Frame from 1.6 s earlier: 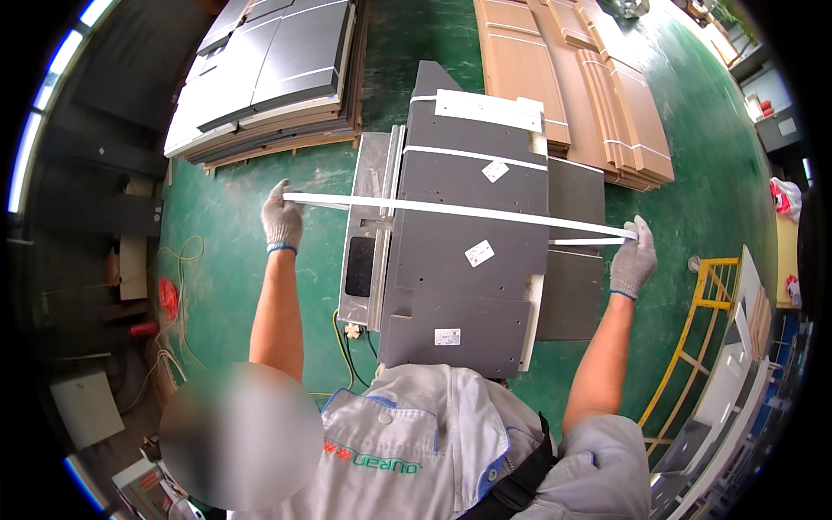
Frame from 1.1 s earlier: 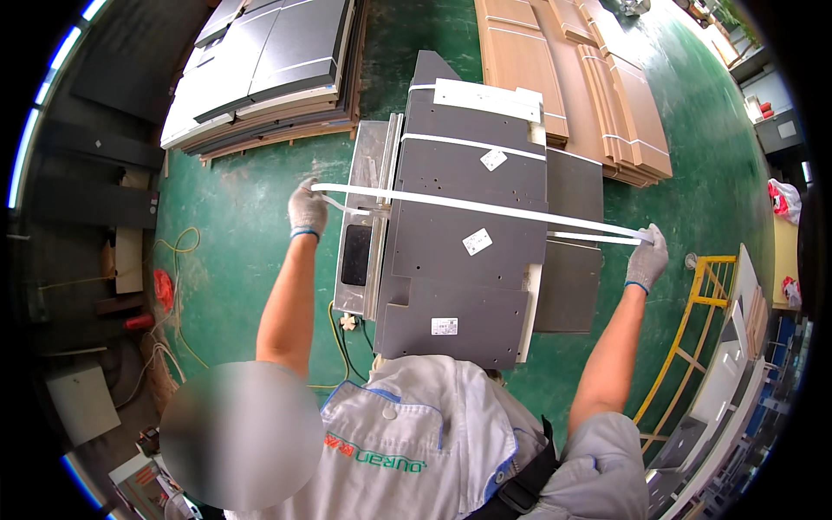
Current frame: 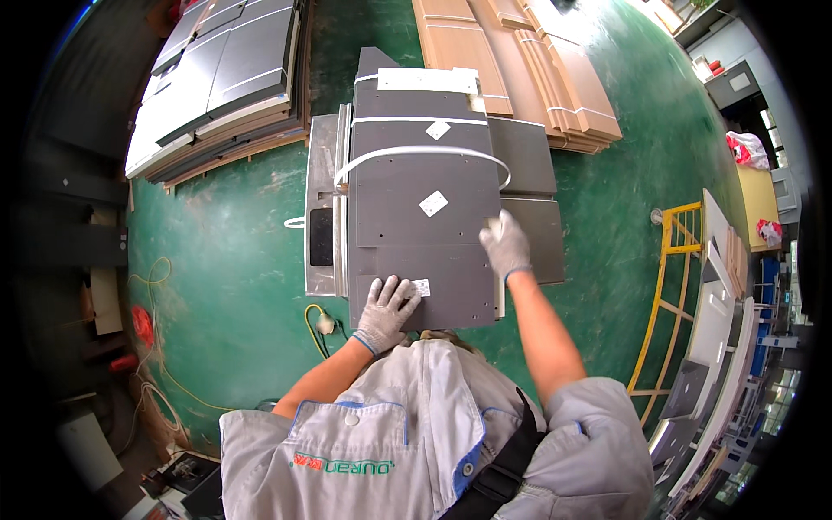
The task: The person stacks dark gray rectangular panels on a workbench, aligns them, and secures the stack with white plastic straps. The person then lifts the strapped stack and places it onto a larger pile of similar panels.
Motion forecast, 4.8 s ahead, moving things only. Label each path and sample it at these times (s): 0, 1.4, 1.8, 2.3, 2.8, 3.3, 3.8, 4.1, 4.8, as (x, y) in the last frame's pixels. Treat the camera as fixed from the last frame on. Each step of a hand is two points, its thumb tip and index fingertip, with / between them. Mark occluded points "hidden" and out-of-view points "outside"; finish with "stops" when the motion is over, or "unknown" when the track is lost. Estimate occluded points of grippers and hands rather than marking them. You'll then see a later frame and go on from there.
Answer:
stack of dark gray panels: (421, 192) (413, 192) (417, 193) (413, 123) (406, 122) (404, 125) (415, 116) stops
white plastic strap: hidden hidden hidden (540, 192) (540, 192) (542, 105) (275, 233) (290, 211) (290, 222)
left hand: (407, 335)/(418, 295) (378, 305)/(389, 305) (382, 308)/(392, 306) (383, 221)/(389, 235) (381, 215)/(389, 241) (380, 218)/(390, 240) (363, 216)/(360, 203) (272, 263)/(267, 256) (178, 278)/(179, 278)
right hand: (484, 235)/(502, 214) (471, 323)/(498, 286) (476, 325)/(499, 286) (471, 239)/(493, 215) (517, 199)/(537, 196) (501, 145)/(492, 140) (388, 199)/(386, 184) (392, 195)/(393, 180) (393, 186)/(395, 172)

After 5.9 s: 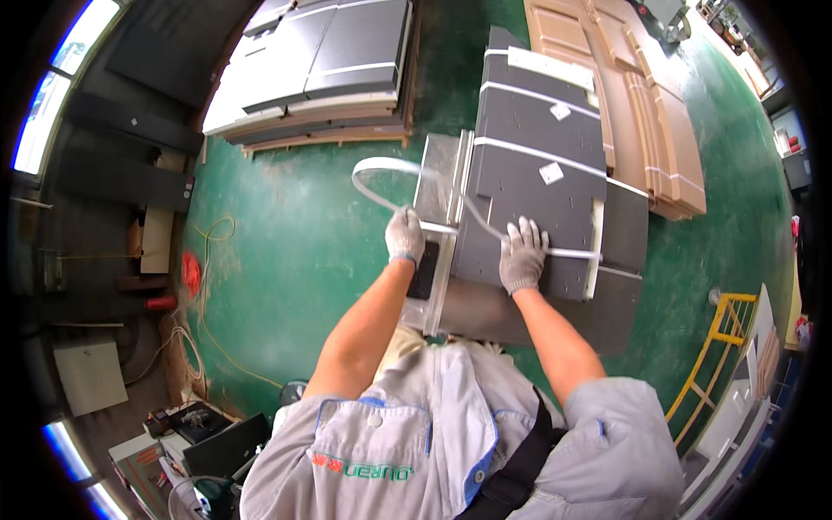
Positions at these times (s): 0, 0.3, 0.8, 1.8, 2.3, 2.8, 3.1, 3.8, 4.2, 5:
stack of dark gray panels: (538, 166) (538, 166) (538, 166) (539, 156) (531, 179) stops
white plastic strap: (410, 168) (454, 222) (466, 245) (538, 246) (536, 263) stops
left hand: (411, 214)/(413, 213) (409, 217)/(411, 212) (273, 280)/(268, 271) (471, 80)/(478, 69) (536, 77)/(531, 74) (549, 79)/(538, 81) (546, 85)/(533, 86) (541, 86)/(530, 88) (539, 88)/(529, 90) (539, 91)/(532, 95)
right hand: (505, 241)/(512, 226) (500, 247)/(521, 223) (467, 267)/(504, 221) (481, 249)/(525, 252) (521, 273)/(525, 317) (532, 281)/(529, 317) (538, 285)/(530, 317) (535, 273)/(524, 317) (538, 271)/(527, 310) (517, 283)/(502, 306)

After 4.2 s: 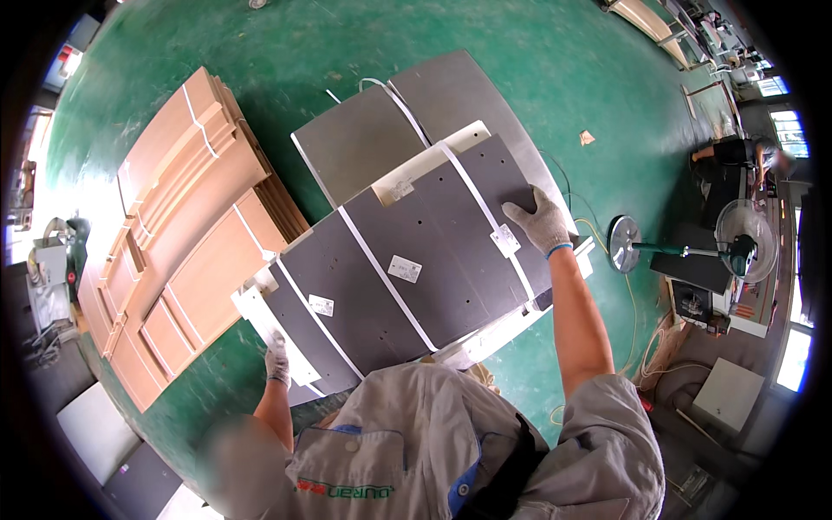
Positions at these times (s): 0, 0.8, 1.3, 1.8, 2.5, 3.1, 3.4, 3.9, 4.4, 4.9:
stack of dark gray panels: (390, 273) (392, 271) (390, 269) (394, 265) (377, 229) (384, 210) (386, 198) (388, 202) (376, 182) (363, 159)
left hand: (275, 333)/(278, 335) (278, 331)/(280, 329) (272, 325)/(284, 330) (272, 319)/(284, 326) (265, 312)/(271, 308) (268, 307)/(279, 305) (266, 303)/(283, 301) (268, 305)/(286, 305) (259, 307)/(279, 304) (251, 302)/(266, 302)
right hand: (508, 207)/(530, 187) (518, 213)/(530, 205) (517, 204)/(527, 202) (536, 207)/(559, 200) (439, 391)/(440, 384) (387, 356)/(387, 354) (394, 335)/(392, 333) (399, 347)/(397, 343) (392, 299)/(390, 304) (400, 290)/(395, 294)

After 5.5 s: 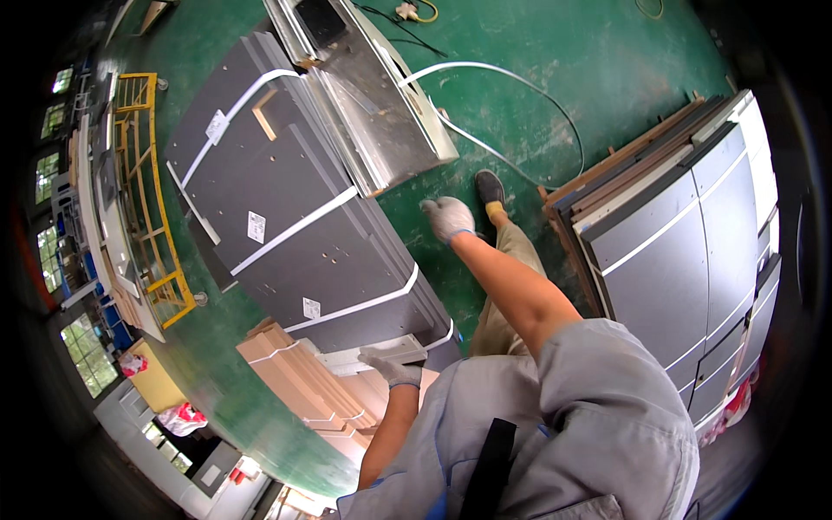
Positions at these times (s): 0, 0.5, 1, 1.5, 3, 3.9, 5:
left hand: (357, 358)/(378, 334) (362, 357)/(380, 334) (362, 356)/(382, 331) (357, 356)/(376, 333) (359, 354)/(381, 329) (375, 350)/(389, 329) (376, 341)/(395, 331)
right hand: (425, 204)/(433, 213) (384, 289)/(409, 255) (385, 290)/(408, 256) (395, 264)/(399, 257) (391, 302)/(412, 260) (398, 294)/(417, 251) (271, 132)/(257, 59)

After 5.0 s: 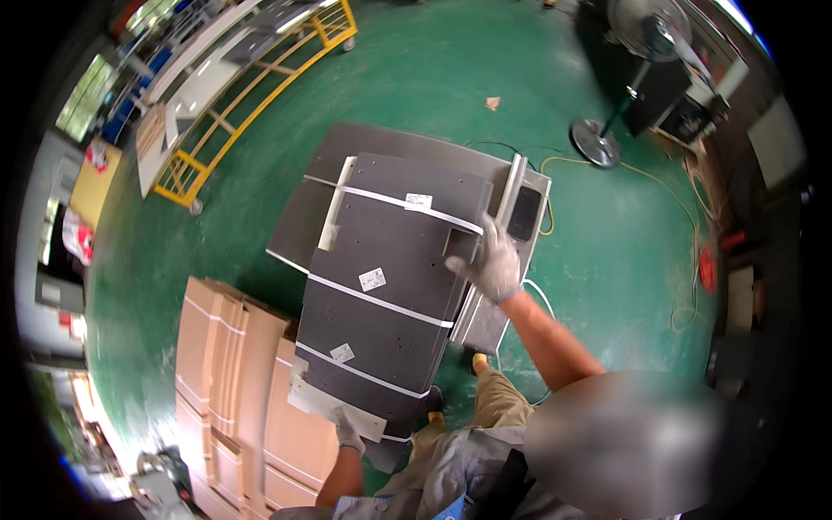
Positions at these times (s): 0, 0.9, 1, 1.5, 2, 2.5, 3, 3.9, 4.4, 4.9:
white plastic strap: (416, 208) (416, 208) (416, 208) (408, 158) (518, 45) (632, 245) stops
long white strapping feed band: (542, 299) (542, 299) (542, 299) (542, 299) (542, 299) (542, 299) (542, 299) (542, 299) (631, 331) (590, 378)
left hand: (335, 406)/(344, 407) (346, 411)/(353, 412) (347, 415)/(355, 419) (345, 415)/(354, 417) (330, 406)/(329, 407) (317, 400)/(318, 400) (290, 431)/(305, 442) (430, 424)/(436, 422) (450, 409)/(452, 405) (459, 395)/(461, 394)
right hand: (452, 261)/(489, 215) (451, 173)/(449, 163) (453, 198)/(444, 149) (482, 167)/(486, 168) (562, 74)/(558, 76) (548, 289)/(560, 290) (512, 376)/(512, 375) (488, 335)/(484, 337) (666, 308)/(664, 310) (646, 301)/(648, 289)

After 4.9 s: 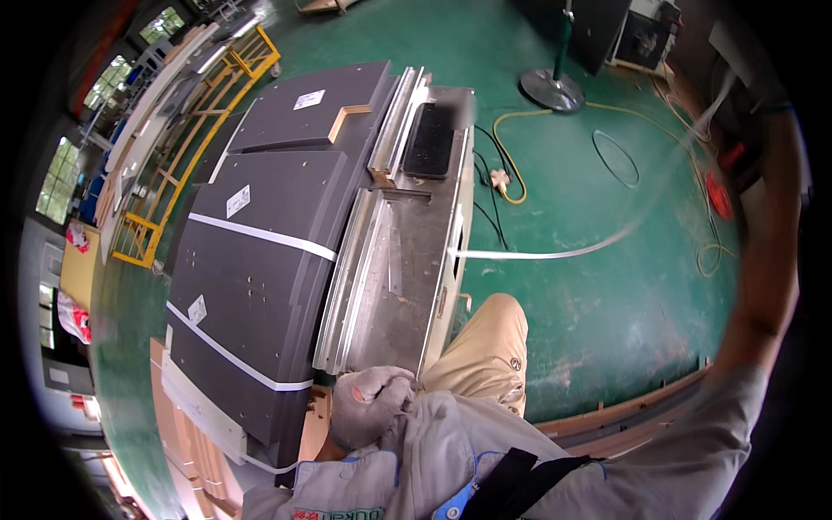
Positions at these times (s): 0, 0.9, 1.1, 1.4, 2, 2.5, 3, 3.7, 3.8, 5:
long white strapping feed band: (624, 231) (487, 302) (473, 301) (395, 306) (402, 303) (470, 258) (459, 254) (477, 262) (477, 262) (533, 237)
left hand: (399, 384)/(407, 383) (353, 339)/(357, 315) (352, 323)/(362, 303) (378, 303)/(384, 281) (376, 309)/(381, 285) (369, 357)/(328, 317) (385, 340)/(355, 290) (403, 338)/(373, 299) (408, 340)/(370, 298) (419, 340)/(392, 321)
right hand: (599, 14)/outside (602, 288)/(602, 280) (580, 304)/(580, 297) (430, 331)/(434, 287) (442, 324)/(446, 290) (480, 264)/(477, 258) (445, 257)/(439, 253) (436, 250)/(431, 248) (436, 249)/(429, 248) (427, 228)/(420, 229)

